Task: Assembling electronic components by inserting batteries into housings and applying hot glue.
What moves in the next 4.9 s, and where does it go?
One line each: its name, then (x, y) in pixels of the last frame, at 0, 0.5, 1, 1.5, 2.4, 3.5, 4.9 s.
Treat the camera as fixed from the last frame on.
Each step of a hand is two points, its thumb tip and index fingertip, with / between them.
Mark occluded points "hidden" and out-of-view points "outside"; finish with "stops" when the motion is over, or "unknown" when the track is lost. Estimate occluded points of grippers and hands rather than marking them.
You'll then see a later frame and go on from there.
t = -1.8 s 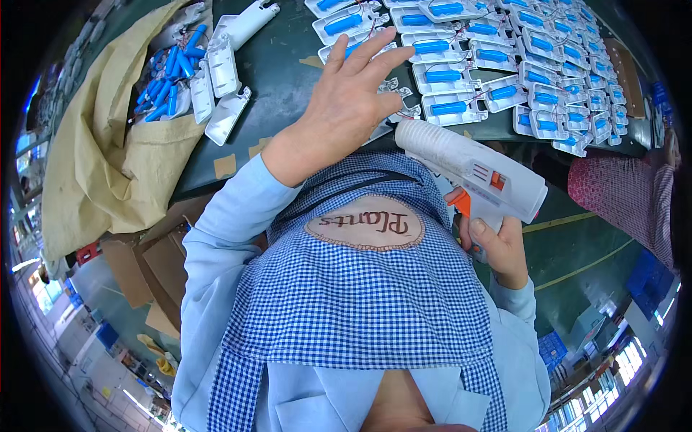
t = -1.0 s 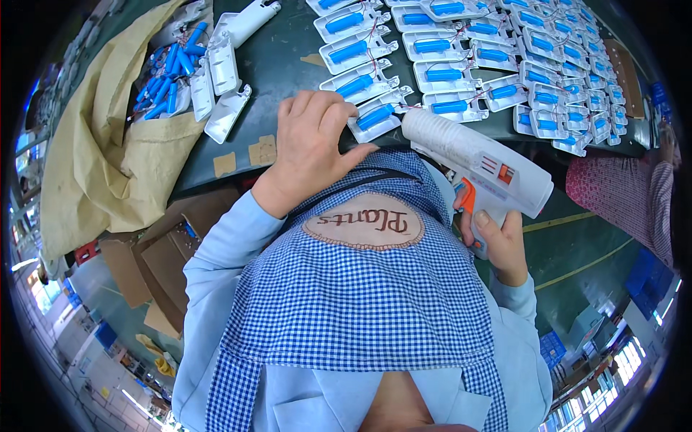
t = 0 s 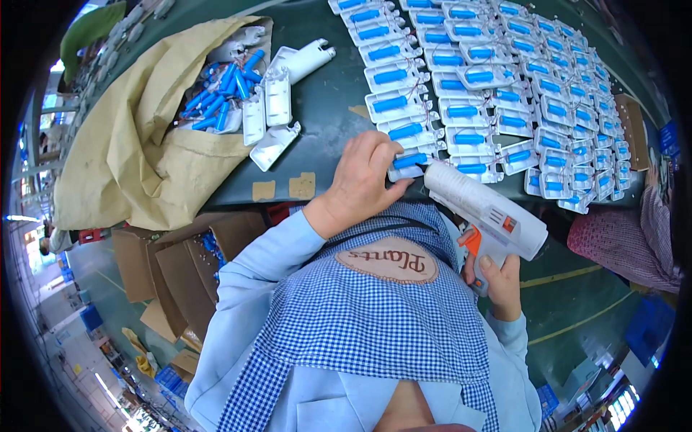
white hot glue gun with orange trigger: (490, 216) (489, 202) (498, 185) (496, 176) (446, 163) (427, 138) (399, 146)
white plastic housing: (278, 99) (278, 99) (278, 99) (282, 102) (337, 160) (344, 175) (344, 175)
white plastic housing: (254, 118) (254, 118) (254, 118) (259, 104) (311, 152) stops
white plastic housing: (274, 147) (274, 147) (274, 147) (274, 147) (274, 147) (303, 122) (300, 128)
left hand: (402, 181)/(400, 151) (399, 168)/(397, 135) (353, 138)/(339, 117) (279, 125)/(273, 118) (341, 188)/(327, 178) (301, 132)/(289, 114) (268, 157)/(255, 142)
right hand: (483, 258)/(477, 229) (483, 244)/(475, 214) (505, 236)/(477, 206) (501, 227)/(475, 195) (448, 213)/(437, 180) (428, 194)/(420, 162) (405, 194)/(402, 173)

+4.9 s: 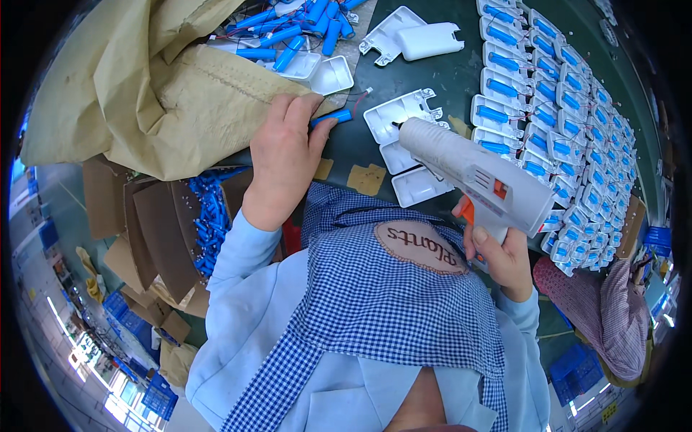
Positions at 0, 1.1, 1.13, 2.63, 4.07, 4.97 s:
white hot glue gun with orange trigger: (482, 179) (486, 181) (486, 181) (490, 170) (495, 182) (477, 213)
blue battery with wire lead: (330, 119) (335, 118) (336, 120) (395, 116) stops
blue battery with wire lead: hidden hidden hidden hidden (312, 58) (326, 131)
left hand: (327, 122)/(319, 98) (336, 125)/(336, 115) (337, 126)/(337, 117) (341, 60)/(340, 53) (317, 42)/(311, 35) (335, 134)/(337, 111)
right hand: (476, 232)/(470, 202) (480, 235)/(471, 201) (479, 235)/(471, 200) (480, 220)/(470, 191) (493, 237)/(477, 194) (469, 262)/(469, 236)

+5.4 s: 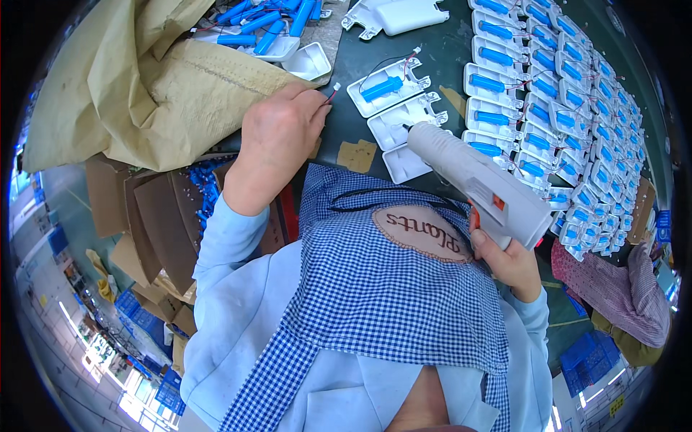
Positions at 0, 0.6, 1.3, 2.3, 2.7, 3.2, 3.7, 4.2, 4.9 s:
white hot glue gun with orange trigger: (483, 188) (490, 195) (493, 183) (474, 172) (468, 172) (471, 168) (463, 166) (460, 170) (476, 177)
blue battery with wire lead: (311, 111) (346, 119) (392, 133) stops
left hand: (323, 110)/(322, 100) (410, 116)/(412, 112) (368, 84)/(369, 75) unknown
right hand: (472, 238)/(473, 219) (477, 246)/(479, 205) (479, 232)/(478, 213) (469, 223)/(460, 193) (463, 220)/(453, 193) (461, 217)/(453, 186) (455, 217)/(443, 188) (455, 221)/(444, 194) (462, 228)/(451, 206)

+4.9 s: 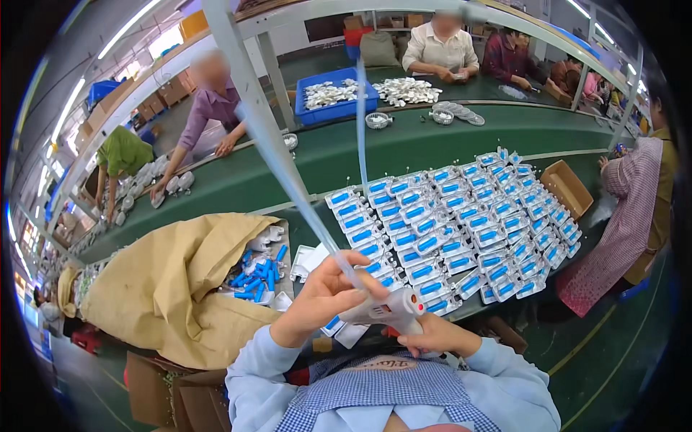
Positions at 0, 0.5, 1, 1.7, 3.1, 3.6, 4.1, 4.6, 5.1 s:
long translucent glue stick: (297, 194) (352, 215) (507, 295) (510, 318) (499, 296) (502, 293) (510, 292) stops
long translucent glue stick: (361, 124) (414, 229) (414, 229) (411, 228) (283, 58) hidden hidden hidden hidden
white housing with blue battery: (361, 237) (361, 237) (361, 237) (361, 237) (361, 237) (361, 237) (361, 237) (320, 229) (317, 218)
left hand: (363, 293)/(363, 271) (390, 266)/(391, 254) (416, 307)/(416, 296) (367, 221)/(370, 220) (264, 136)/(259, 106) outside (325, 63)/(318, 58) (307, 223)/(296, 233) (310, 204)/(308, 206)
right hand: (398, 341)/(392, 336) (394, 331)/(389, 325) (390, 343)/(383, 333) (400, 348)/(391, 330) (401, 342)/(390, 331) (404, 337)/(391, 325) (412, 336)/(397, 305) (411, 338)/(399, 308) (408, 337)/(397, 322)

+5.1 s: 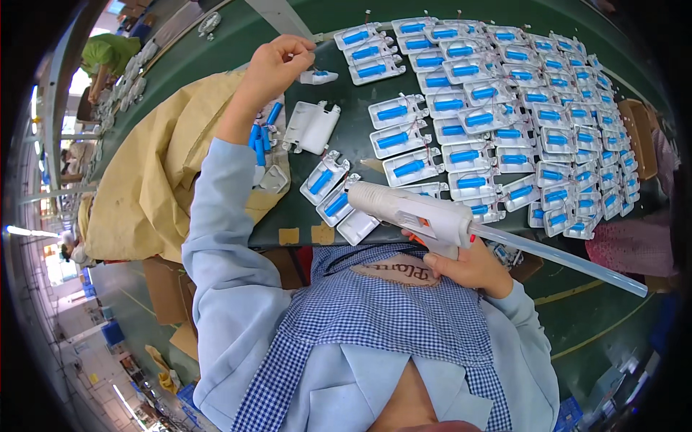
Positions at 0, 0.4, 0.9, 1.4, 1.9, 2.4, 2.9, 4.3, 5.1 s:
white hot glue gun with orange trigger: (418, 215) (420, 218) (432, 220) (447, 216) (460, 226) (447, 243) (452, 238) (461, 236) (460, 237)
blue battery with wire lead: hidden hidden hidden hidden hidden (304, 192) (307, 200) (361, 222) (366, 203)
long translucent glue stick: (562, 256) (561, 263) (570, 258) (580, 239) (589, 264) (586, 268) (589, 276) (590, 271) (587, 277)
white housing with blue battery: (318, 77) (377, 88) (386, 110) stops
left hand: (309, 57)/(308, 59) (373, 70)/(365, 68) (355, 56)/(355, 49) (263, 152)/(261, 147) (260, 105)/(264, 107) (299, 174)/(292, 169) (306, 207)/(303, 194) (348, 210)/(344, 201) (360, 244)/(350, 232)
right hand: (429, 260)/(419, 229) (430, 261)/(421, 234) (436, 266)/(427, 241) (450, 263)/(437, 226) (461, 272)/(453, 237) (453, 287)/(446, 255) (456, 285)/(451, 259) (459, 283)/(456, 264) (458, 277)/(455, 259)

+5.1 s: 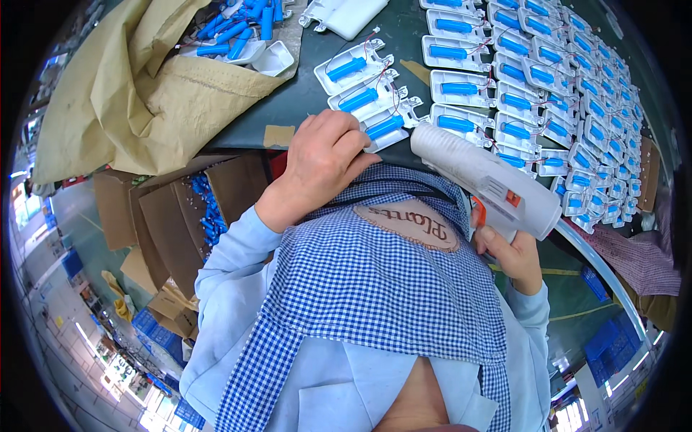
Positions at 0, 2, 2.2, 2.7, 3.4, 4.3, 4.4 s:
white hot glue gun with orange trigger: (492, 184) (510, 88) (512, 67) (504, 35) (483, 12) outside outside
white plastic housing: (386, 129) (384, 98) stops
white plastic housing: (320, 11) outside outside outside outside stops
long translucent glue stick: (608, 272) (646, 206) (658, 182) hidden hidden hidden hidden
left hand: (370, 162)/(365, 143) outside outside outside outside (280, 3)/outside outside
right hand: (482, 228)/(478, 206) (504, 152)/(490, 110) (503, 129)/(489, 90) (499, 98)/(484, 78) (482, 65)/(467, 59) (447, 30)/(435, 29) (442, 28)/(432, 30)

